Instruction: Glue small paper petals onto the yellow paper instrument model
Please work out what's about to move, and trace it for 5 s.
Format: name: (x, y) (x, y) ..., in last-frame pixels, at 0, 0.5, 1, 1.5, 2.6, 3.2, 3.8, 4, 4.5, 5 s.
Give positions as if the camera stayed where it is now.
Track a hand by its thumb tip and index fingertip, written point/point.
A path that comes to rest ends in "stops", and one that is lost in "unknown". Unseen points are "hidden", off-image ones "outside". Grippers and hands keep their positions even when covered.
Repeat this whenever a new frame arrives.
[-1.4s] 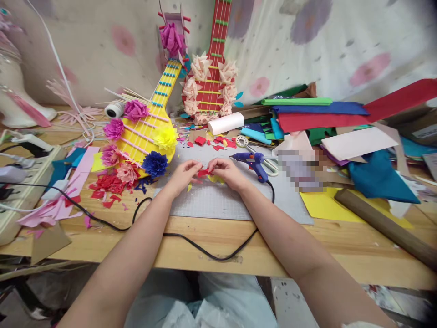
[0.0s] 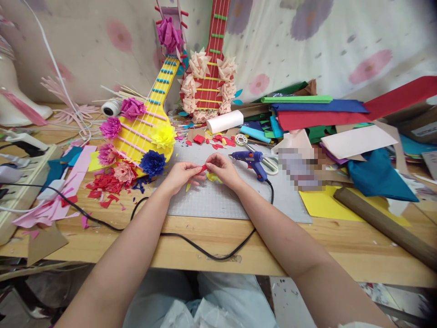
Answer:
white-handled scissors: (264, 159) (264, 159) (264, 159) (264, 159) (264, 159) (264, 159) (267, 160) (267, 161) (318, 190) (225, 169)
right hand: (205, 164)/(208, 163) (204, 165)/(206, 162) (203, 166)/(208, 164) (203, 165)/(210, 163) (203, 164)/(212, 162) (212, 167)/(215, 164) (271, 163)/(272, 163) (267, 163)/(268, 162) (317, 194)/(306, 191) (223, 179)/(233, 174)

